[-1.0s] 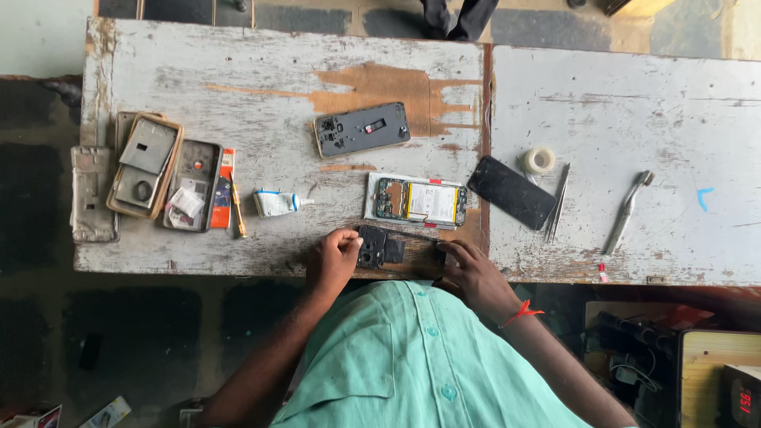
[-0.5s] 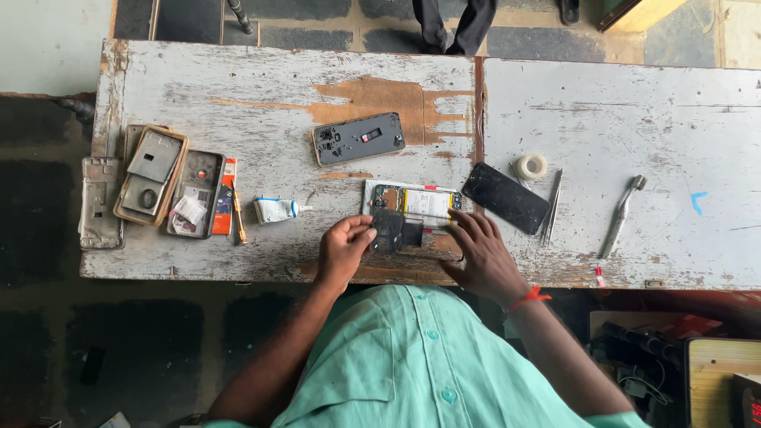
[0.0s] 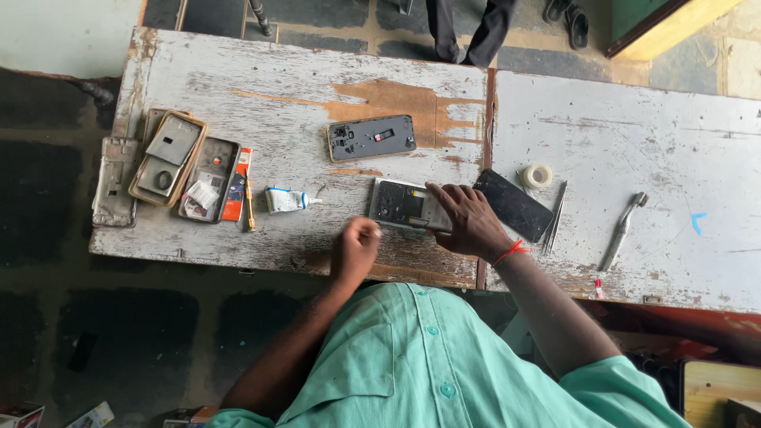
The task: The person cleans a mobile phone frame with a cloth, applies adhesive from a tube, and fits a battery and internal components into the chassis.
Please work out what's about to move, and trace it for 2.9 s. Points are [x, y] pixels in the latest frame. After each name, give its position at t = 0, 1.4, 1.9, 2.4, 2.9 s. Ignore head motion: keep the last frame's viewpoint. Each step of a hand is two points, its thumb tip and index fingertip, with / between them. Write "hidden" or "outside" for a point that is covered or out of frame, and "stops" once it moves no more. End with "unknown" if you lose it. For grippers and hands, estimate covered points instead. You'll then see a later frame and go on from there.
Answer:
black plastic phone frame: [414, 208] [426, 188] [424, 196] [420, 190] [423, 188]
left hand: [382, 233]/[377, 227] [422, 219]/[390, 148] stops
right hand: [432, 235]/[430, 182] [438, 242]/[443, 201] [437, 243]/[440, 217] [439, 234]/[440, 213] [441, 236]/[440, 209]

